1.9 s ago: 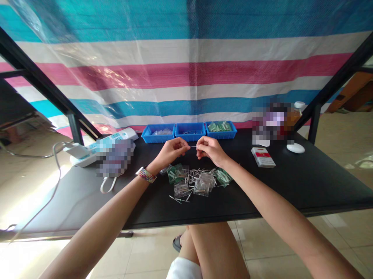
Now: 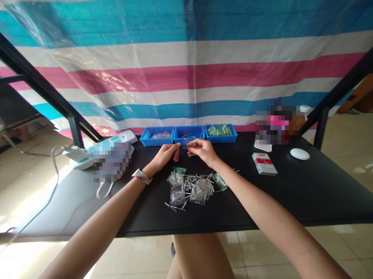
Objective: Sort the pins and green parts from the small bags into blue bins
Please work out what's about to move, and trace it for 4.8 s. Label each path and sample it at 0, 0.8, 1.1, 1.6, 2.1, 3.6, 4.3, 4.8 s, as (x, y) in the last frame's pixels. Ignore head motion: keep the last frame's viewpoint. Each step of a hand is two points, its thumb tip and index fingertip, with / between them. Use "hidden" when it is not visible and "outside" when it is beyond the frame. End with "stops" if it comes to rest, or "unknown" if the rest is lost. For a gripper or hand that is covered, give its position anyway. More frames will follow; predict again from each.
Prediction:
clear bag of pins: (184, 143) (167, 136) (164, 136) hidden hidden hidden hidden hidden
metal pin: hidden hidden (211, 175) (206, 166) (197, 154) (193, 154) (191, 135) hidden
left hand: (182, 143)/(177, 157) (167, 135)/(166, 134) (158, 132)/(157, 128) (164, 138)/(164, 129) (179, 144)/(182, 146) (190, 154)/(185, 158) (193, 166)/(190, 167) (190, 169)/(192, 170)
right hand: (186, 150)/(189, 147) (215, 167)/(212, 165) (216, 175)/(210, 173) (212, 167)/(207, 165) (201, 152)/(202, 153) (195, 156)/(200, 154) (199, 143)/(197, 138) (198, 149)/(194, 150)

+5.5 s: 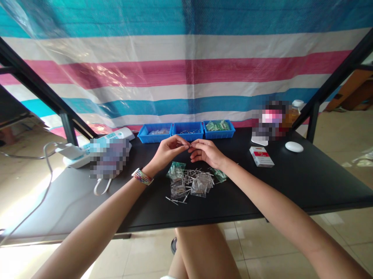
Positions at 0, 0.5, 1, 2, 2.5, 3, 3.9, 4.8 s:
green parts bag: (176, 169) (176, 169) (176, 169) (186, 148) (190, 143) (189, 144) (219, 126) hidden
left hand: (189, 147)/(185, 146) (188, 145)/(184, 152) (188, 148)/(184, 147) (186, 145)/(185, 148) (186, 142)/(179, 153) (187, 145)/(185, 150) (191, 162)/(197, 158) (188, 152)/(189, 153)
right hand: (191, 145)/(192, 146) (191, 146)/(193, 145) (192, 145)/(196, 144) (188, 143)/(194, 146) (189, 144)/(193, 144) (195, 142)/(193, 135) (224, 131)/(224, 132) (201, 153)/(199, 153)

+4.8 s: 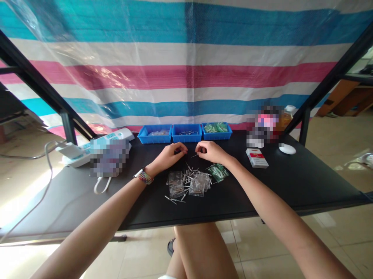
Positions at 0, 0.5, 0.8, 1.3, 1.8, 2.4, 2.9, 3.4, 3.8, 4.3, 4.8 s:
metal pin: (195, 156) (190, 152) (189, 151) (190, 149) (189, 148) (190, 149) (187, 133) hidden hidden hidden hidden
metal pin: hidden hidden hidden hidden hidden hidden hidden (187, 168) (186, 153) (189, 149) (189, 148)
left hand: (186, 152)/(188, 153) (189, 151)/(188, 157) (188, 149)/(183, 157) (188, 151)/(186, 151) (187, 147)/(185, 154) (188, 151)/(184, 151) (176, 141)/(176, 141) (178, 143)/(178, 143) (185, 147)/(182, 156) (188, 151)/(185, 152) (186, 149)/(185, 152)
right hand: (200, 154)/(197, 154) (195, 154)/(194, 154) (192, 153)/(192, 153) (191, 148)/(194, 148) (192, 149)/(193, 148) (192, 150)/(195, 149) (196, 140)/(194, 134) (188, 168)/(191, 167) (186, 155)/(188, 156) (190, 148)/(193, 148) (191, 148)/(195, 147)

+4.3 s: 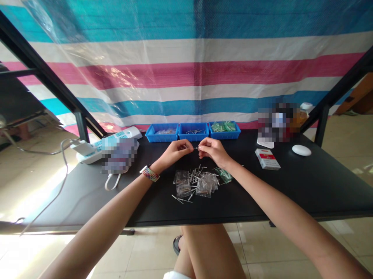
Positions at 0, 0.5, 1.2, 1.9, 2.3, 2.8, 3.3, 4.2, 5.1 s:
metal pin: (196, 148) (196, 147) (195, 131) hidden hidden hidden hidden hidden hidden
metal pin: hidden hidden hidden hidden (198, 155) (197, 150) (195, 145) (197, 145) hidden
left hand: (195, 150)/(192, 151) (193, 148)/(192, 151) (198, 159)/(195, 161) (197, 165)/(198, 166) (197, 160)/(198, 160) (200, 153)/(195, 150) (195, 145)/(190, 153) (188, 157)/(190, 157) (192, 151)/(191, 149)
right hand: (197, 148)/(200, 147) (199, 147)/(202, 146) (203, 137)/(204, 134) (201, 146)/(198, 146) (198, 149)/(197, 150) (196, 150)/(198, 149) (198, 148)/(199, 144) (202, 145)/(205, 144) (198, 146)/(196, 145)

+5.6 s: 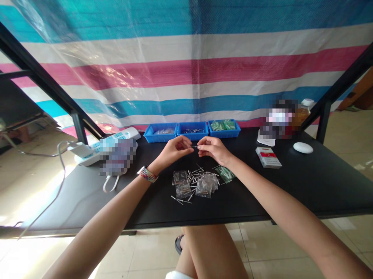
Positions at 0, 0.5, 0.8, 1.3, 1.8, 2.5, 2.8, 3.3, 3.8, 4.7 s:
clear bag of pins: (181, 177) (181, 177) (181, 177) (181, 177) (181, 177) (183, 176) (189, 152) (194, 145) (194, 144) (165, 133)
pile of loose metal pins: (194, 180) (194, 180) (194, 180) (194, 180) (194, 180) (194, 180) (194, 180) (194, 180) (194, 180) (204, 174)
metal pin: (195, 147) (194, 145) (195, 145) (193, 132) hidden hidden hidden hidden hidden hidden
left hand: (195, 150)/(191, 147) (190, 145)/(187, 150) (191, 147)/(187, 148) (187, 143)/(187, 140) (183, 142)/(184, 140) (185, 143)/(186, 141) (185, 139)/(188, 150) (192, 142)/(186, 152) (190, 142)/(190, 146) (166, 134)/(166, 126)
right hand: (197, 147)/(199, 145) (197, 147)/(200, 145) (199, 146)/(201, 145) (202, 138)/(203, 133) (183, 176)/(184, 172) (184, 173)/(184, 174) (188, 151)/(192, 150) (196, 145)/(196, 145) (200, 146)/(193, 144) (186, 193)/(171, 188)

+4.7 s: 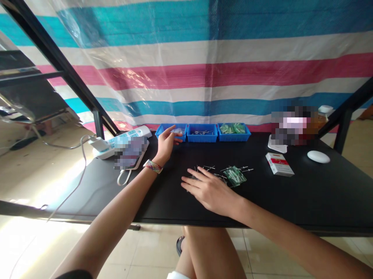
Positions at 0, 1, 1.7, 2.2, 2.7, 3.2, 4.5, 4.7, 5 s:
green parts bag: (235, 176) (236, 177) (211, 141) (205, 144) (205, 143) (229, 128) hidden hidden hidden
left hand: (177, 134)/(177, 126) (186, 139)/(187, 137) (202, 147)/(202, 146) (202, 145)/(196, 158) (202, 144)/(200, 150) (195, 150)/(202, 148) (202, 150)/(202, 149) (203, 151)/(203, 149) (203, 147)/(200, 150)
right hand: (194, 192)/(180, 186) (245, 180)/(233, 177) (214, 138)/(213, 141) (206, 144)/(207, 144) (210, 146)/(205, 137) (232, 128)/(234, 129) (203, 149)/(206, 154) (203, 149)/(206, 153) (205, 149)/(207, 150)

